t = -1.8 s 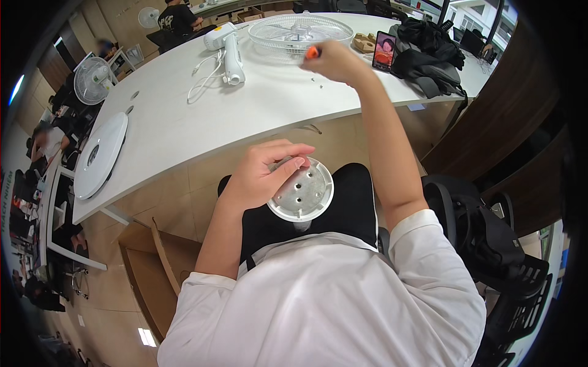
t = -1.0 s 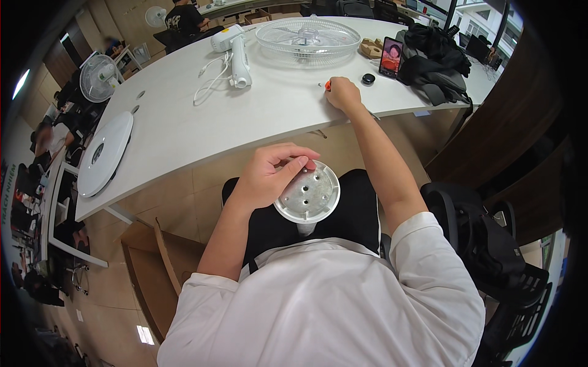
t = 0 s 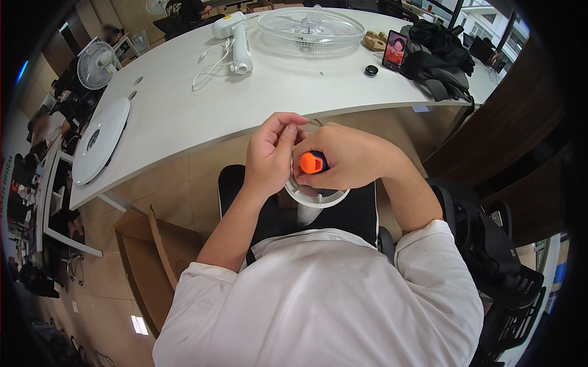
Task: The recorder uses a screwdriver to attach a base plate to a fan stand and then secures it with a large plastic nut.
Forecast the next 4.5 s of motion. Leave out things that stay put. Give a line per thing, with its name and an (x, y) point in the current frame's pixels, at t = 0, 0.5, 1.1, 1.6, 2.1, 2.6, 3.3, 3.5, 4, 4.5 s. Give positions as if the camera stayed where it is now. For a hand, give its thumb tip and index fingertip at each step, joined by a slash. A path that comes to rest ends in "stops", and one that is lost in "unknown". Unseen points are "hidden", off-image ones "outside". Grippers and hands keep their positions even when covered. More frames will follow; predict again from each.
orange and blue screwdriver: (313, 163) (315, 162) (365, 96) (329, 111) (333, 119) (304, 114) (312, 113) (321, 114) (325, 114) (312, 115)
left hand: (294, 125)/(305, 123) (297, 188)/(295, 179) (301, 188)/(303, 183) (299, 188)/(297, 182) (297, 188)/(295, 183) (308, 186)/(304, 185) (308, 184)/(298, 187) (311, 185)/(305, 187) (312, 186)/(306, 187) (308, 183)/(299, 182)
right hand: (307, 185)/(306, 176) (306, 187)/(304, 174) (344, 76)/(324, 85) (334, 66)/(308, 83) (294, 86)/(301, 75) (315, 54)/(269, 60) (338, 57)/(270, 70) (308, 87)/(296, 80) (294, 75)/(318, 80) (302, 95)/(289, 78)

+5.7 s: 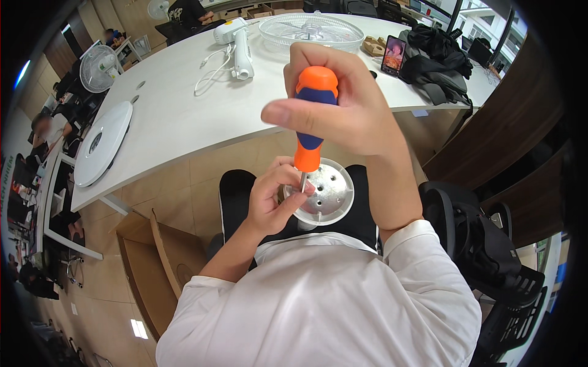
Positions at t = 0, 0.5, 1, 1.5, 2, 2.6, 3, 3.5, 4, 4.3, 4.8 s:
orange and blue screwdriver: (312, 122) (299, 123) (315, 114) (305, 117) (297, 120) (294, 129) (287, 126) (311, 125) (299, 134) (309, 121) (310, 140)
left hand: (302, 191)/(306, 187) (297, 186)/(299, 183) (294, 186)/(295, 184) (299, 185)/(295, 185) (297, 186)/(296, 185) (293, 186)/(294, 186) (289, 185)/(295, 184) (290, 189)/(293, 184) (292, 187)/(294, 185) (297, 186)/(299, 183) (298, 183)/(309, 186)
right hand: (273, 121)/(285, 101) (294, 105)/(272, 92) (316, 96)/(276, 61) (259, 134)/(263, 88) (274, 129)/(258, 84) (288, 148)/(265, 90) (290, 152)/(254, 84) (271, 132)/(302, 90) (288, 138)/(267, 101) (269, 127)/(303, 99) (317, 123)/(266, 104)

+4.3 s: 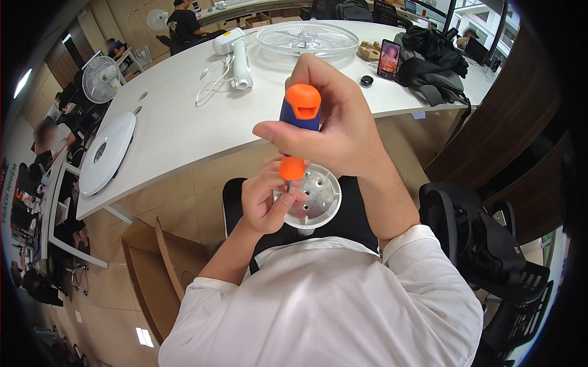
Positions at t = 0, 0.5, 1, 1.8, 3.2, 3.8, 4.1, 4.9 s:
orange and blue screwdriver: (299, 128) (297, 146) (295, 136) (304, 139) (285, 130) (296, 142) (286, 137) (281, 139)
left hand: (294, 191)/(296, 188) (294, 189)/(306, 191) (294, 191)/(305, 184) (299, 189)/(308, 188) (287, 184)/(296, 196) (289, 188)/(301, 191) (283, 183)/(296, 184) (287, 183)/(299, 191)
right hand: (261, 136)/(292, 108) (302, 130)/(255, 115) (251, 140)/(263, 114) (259, 127)/(263, 107) (253, 130)/(277, 112) (311, 155)/(286, 123) (271, 143)/(314, 107) (308, 147)/(302, 115)

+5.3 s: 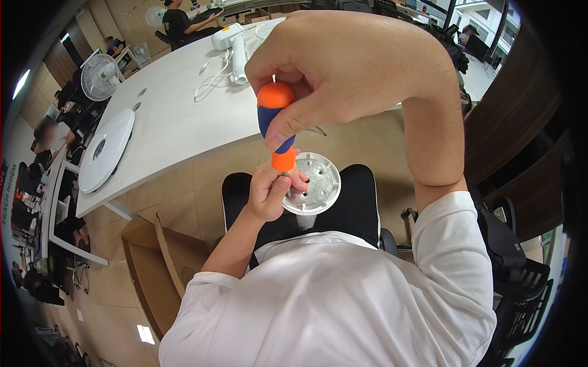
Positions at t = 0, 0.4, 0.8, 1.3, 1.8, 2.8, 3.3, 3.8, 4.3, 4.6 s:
orange and blue screwdriver: (277, 128) (270, 131) (275, 119) (259, 146) (254, 116) (249, 110) (253, 108) (260, 109) (262, 107) (265, 109)
small metal screw: hidden hidden hidden (320, 80) (319, 116) (316, 184) stops
left hand: (286, 176)/(298, 184) (284, 178)/(295, 185) (283, 182)/(295, 186) (283, 180)/(297, 188) (277, 171)/(293, 182) (270, 171)/(289, 182) (273, 170)/(290, 183) stops
right hand: (277, 128)/(305, 99) (273, 146)/(286, 105) (275, 152)/(279, 117) (279, 38)/(272, 57) (315, 80)/(320, 76) (321, 187)/(316, 182) (324, 191)/(319, 185) (324, 191)/(320, 186) (326, 192)/(319, 182) (324, 182)/(316, 172)

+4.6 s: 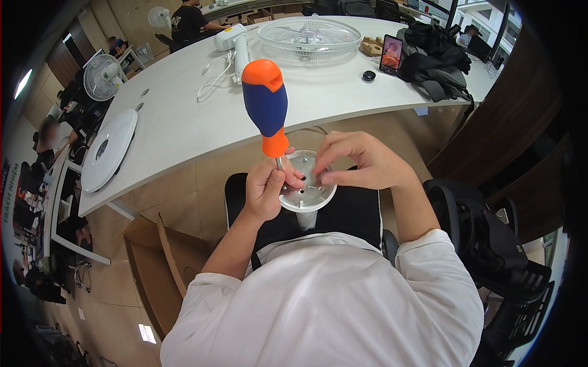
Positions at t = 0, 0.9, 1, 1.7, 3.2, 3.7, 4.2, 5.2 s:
orange and blue screwdriver: (267, 109) (327, 96) (319, 98) (325, 96) (324, 122) (315, 122) (326, 126) (314, 138)
white fan stand with round metal plate: (305, 182) (307, 193) (308, 194) (304, 197) (302, 191) (305, 188) stops
left hand: (279, 171)/(291, 183) (311, 198)/(315, 184) (310, 197)/(314, 186) (313, 200)/(323, 194) (320, 191)/(306, 166) (317, 192)/(316, 185) (318, 199)/(320, 185) (321, 197)/(320, 185)
right hand: (326, 183)/(318, 172) (317, 104)/(305, 126) (309, 106)/(300, 129) (312, 106)/(301, 127) (298, 171)/(297, 150) (316, 94)/(278, 64) (272, 121)/(291, 94) (307, 126)/(285, 103)

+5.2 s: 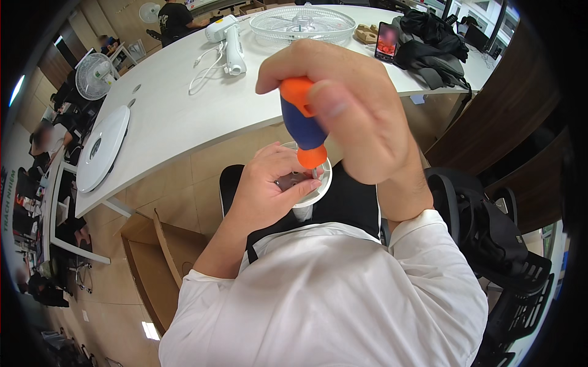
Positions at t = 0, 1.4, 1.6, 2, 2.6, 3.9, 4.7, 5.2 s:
orange and blue screwdriver: (305, 124) (327, 112) (311, 107) (298, 107) (309, 105) (318, 100) (322, 97) (306, 103)
left hand: (316, 186)/(315, 174) (315, 183)/(309, 170) (314, 183)/(308, 173) (313, 183)/(308, 175) (310, 184)/(309, 175) (314, 180)/(312, 172) (309, 179)/(308, 172) (306, 178)/(304, 168)
right hand: (296, 111)/(273, 88) (289, 125)/(284, 83) (301, 92)/(259, 71) (285, 105)/(273, 54) (316, 81)/(268, 43) (281, 96)/(294, 57) (278, 92)/(292, 50) (319, 80)/(273, 49)

